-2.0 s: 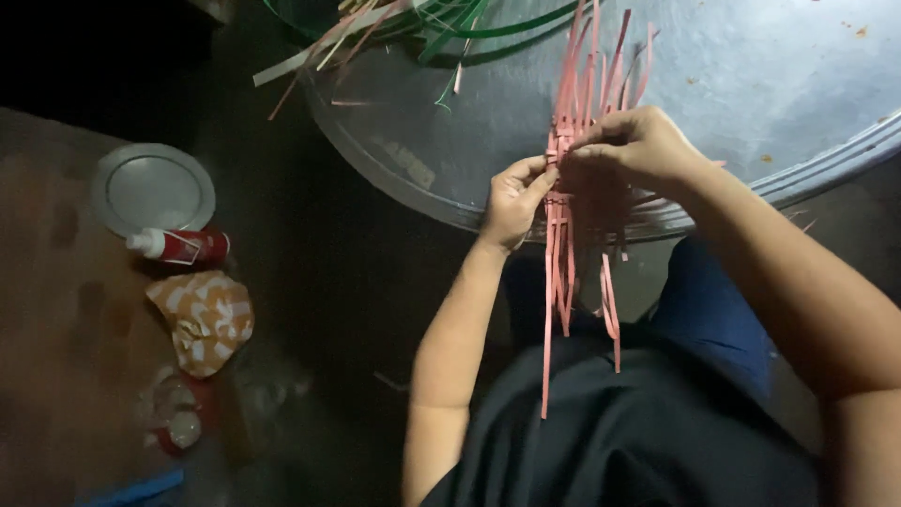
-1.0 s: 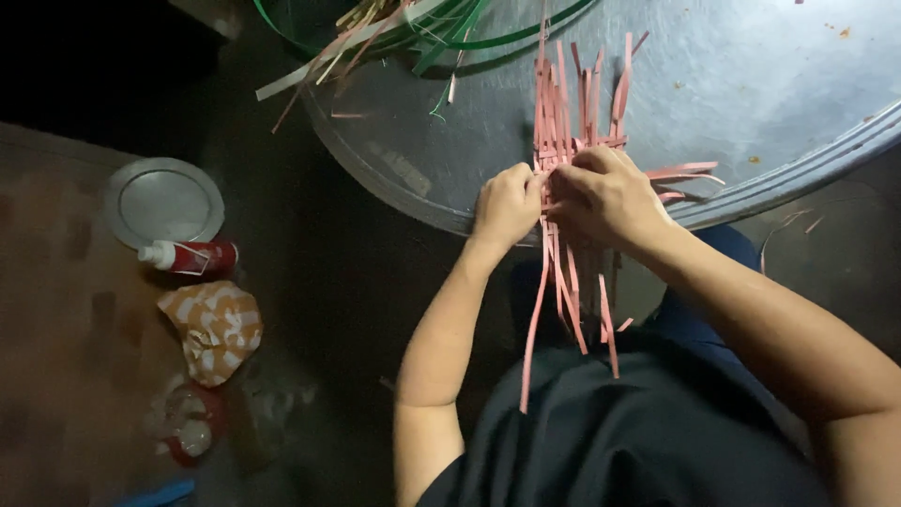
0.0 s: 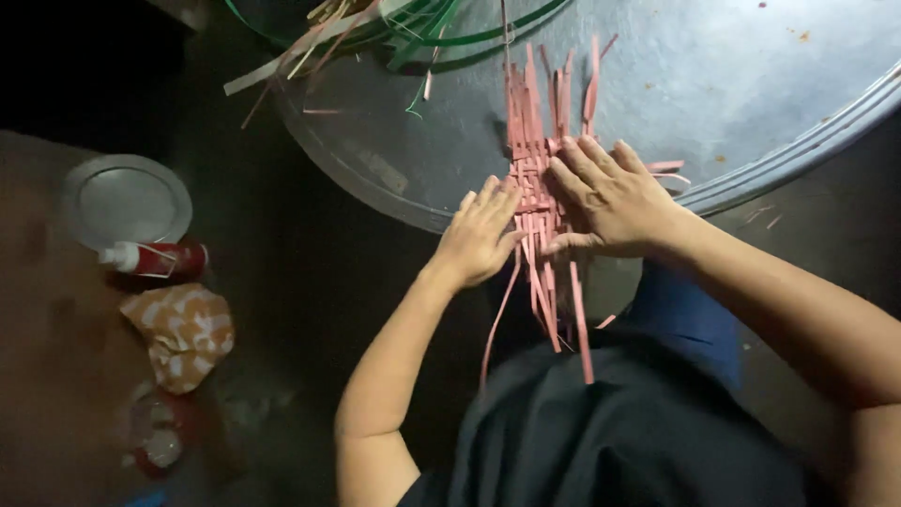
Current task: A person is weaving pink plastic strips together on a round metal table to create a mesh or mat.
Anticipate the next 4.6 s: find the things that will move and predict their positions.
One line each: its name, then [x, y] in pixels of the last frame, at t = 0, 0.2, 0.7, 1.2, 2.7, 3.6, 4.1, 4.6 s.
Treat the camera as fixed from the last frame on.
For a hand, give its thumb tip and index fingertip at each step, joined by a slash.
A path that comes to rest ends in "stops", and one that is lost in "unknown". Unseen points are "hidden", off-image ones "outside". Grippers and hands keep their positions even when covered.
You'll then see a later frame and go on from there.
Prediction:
pink woven plastic strip mat: [552, 186] [551, 184] [553, 190] [544, 190] [559, 188] [559, 197] [567, 203] [559, 200]
left hand: [525, 234]/[521, 189] [491, 211]/[510, 190] [514, 228]/[531, 204] [555, 221]/[567, 203] [563, 243]/[582, 228] [557, 259]/[581, 230] [563, 252]/[583, 234] [564, 250]/[580, 232]
right hand: [552, 257]/[553, 162] [563, 238]/[561, 154] [600, 285]/[585, 280] [572, 295]/[566, 293] [605, 284]/[592, 275] [597, 283]/[586, 275] [602, 258]/[595, 245] [643, 274]/[632, 254]

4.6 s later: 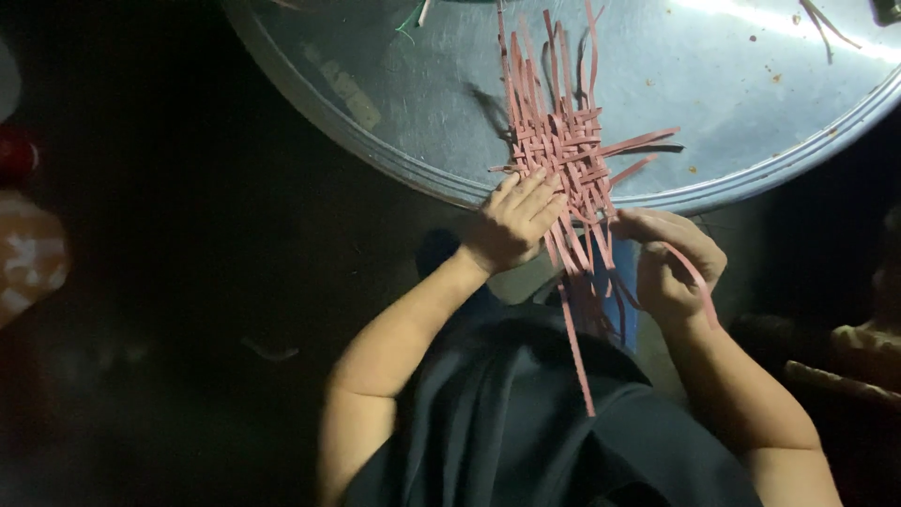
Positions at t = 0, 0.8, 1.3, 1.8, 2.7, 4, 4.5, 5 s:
pink woven plastic strip mat: [560, 158] [553, 162] [554, 161] [539, 150] [531, 111] [525, 100] stops
left hand: [542, 215]/[566, 198] [548, 219]/[564, 202] [557, 225]/[552, 212] [540, 235]/[557, 197] [505, 133]/[475, 141] [518, 127]/[515, 117] [513, 118]/[518, 123] [517, 120]/[522, 122]
right hand: [644, 246]/[629, 226] [630, 197]/[635, 147] [586, 192]/[583, 199] [565, 186]/[566, 180] [576, 125]/[576, 130] [544, 138]/[562, 160] [535, 130]/[540, 149] [537, 130]/[536, 143]

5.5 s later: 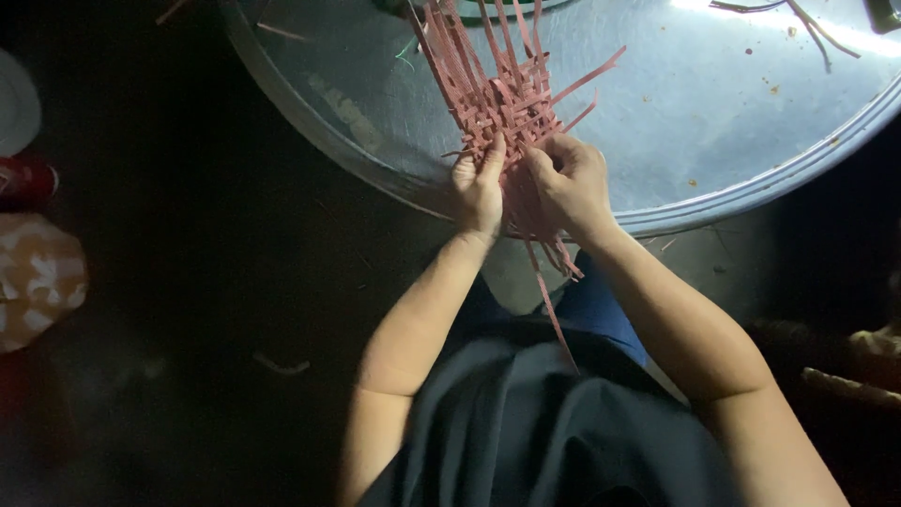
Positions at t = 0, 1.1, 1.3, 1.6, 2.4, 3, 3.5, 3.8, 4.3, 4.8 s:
left hand: [503, 137]/[511, 151] [495, 131]/[492, 136] [511, 128]/[505, 131] [503, 130]/[505, 138] [499, 132]/[502, 149] [496, 140]/[499, 151] [498, 132]/[497, 136] [497, 127]/[498, 139] [505, 124]/[505, 135] [494, 127]/[493, 134]

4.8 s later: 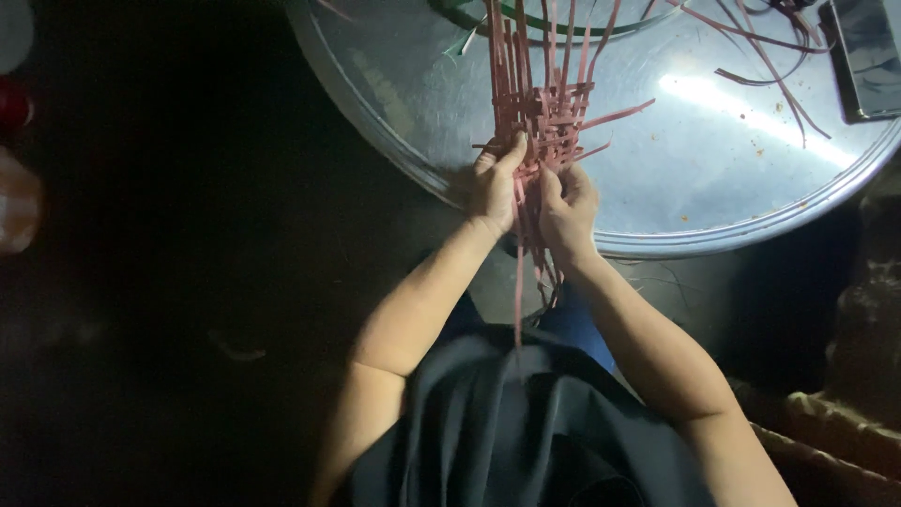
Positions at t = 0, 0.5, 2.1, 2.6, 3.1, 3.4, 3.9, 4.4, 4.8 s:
pink woven plastic strip mat: [539, 132] [541, 136] [561, 152] [583, 155] [586, 154] [583, 151] [567, 149] stops
left hand: [529, 131]/[525, 138] [535, 141]/[533, 159] [559, 158]/[561, 181] [570, 174]/[557, 188] [578, 176]/[576, 170] [569, 175]/[550, 194] [558, 176]/[553, 173] [556, 172]/[555, 171] [555, 154]/[558, 176]
right hand: [546, 165]/[542, 178] [546, 154]/[547, 168] [569, 150]/[563, 141] [641, 42]/[636, 50] [651, 38]/[627, 32] [642, 52]/[627, 43] [618, 148]/[616, 189] [577, 174]/[573, 192] [570, 180]/[563, 196]

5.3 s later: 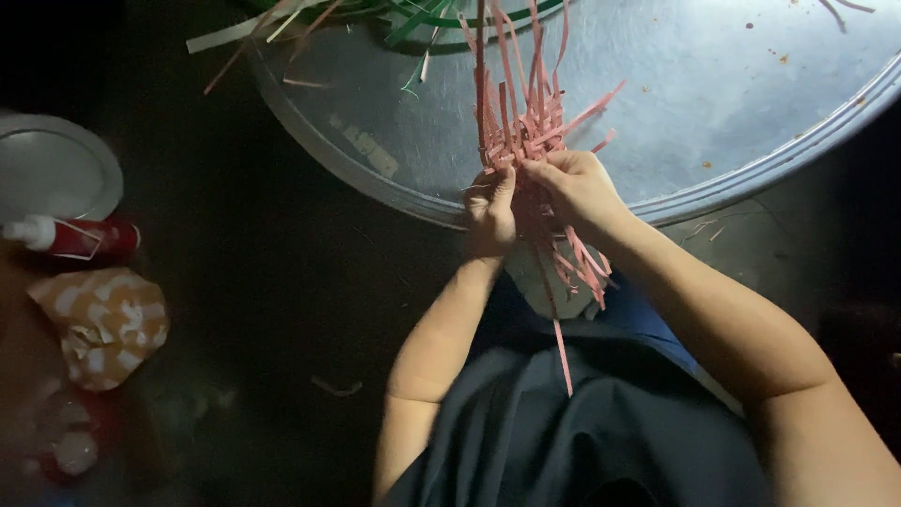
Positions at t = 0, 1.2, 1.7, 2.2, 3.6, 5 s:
pink woven plastic strip mat: [524, 152] [524, 158] [527, 161] [519, 167] [520, 160] [501, 124]
left hand: [518, 161]/[529, 171] [505, 169]/[502, 166] [511, 152]/[519, 156] [502, 157]/[508, 150] [521, 143]/[524, 153] [481, 100]/[486, 106]
right hand: [527, 173]/[527, 191] [539, 184]/[531, 182] [540, 188]/[536, 174] [529, 191]/[527, 183] [525, 180]/[530, 177] [505, 139]/[513, 144]

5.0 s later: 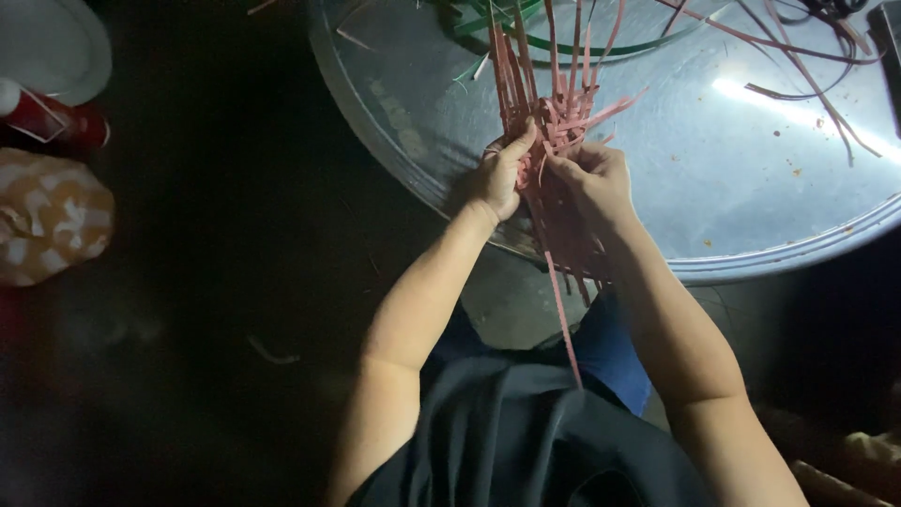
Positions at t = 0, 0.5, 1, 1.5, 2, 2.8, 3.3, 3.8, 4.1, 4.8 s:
left hand: [542, 112]/[543, 120] [539, 117]/[541, 122] [542, 116]/[545, 119] [547, 120]/[550, 130] [557, 119]/[564, 138] [538, 118]/[544, 138] [556, 127]/[562, 154] [546, 124]/[541, 158] [545, 129]/[540, 162] [545, 107]/[543, 134]
right hand: [549, 157]/[554, 164] [550, 151]/[553, 156] [553, 156]/[559, 166] [552, 160]/[558, 167] [561, 154]/[564, 160] [549, 161]/[559, 166] [561, 154]/[570, 164] [547, 163]/[556, 164] [555, 175]/[564, 177] [548, 170]/[555, 175]

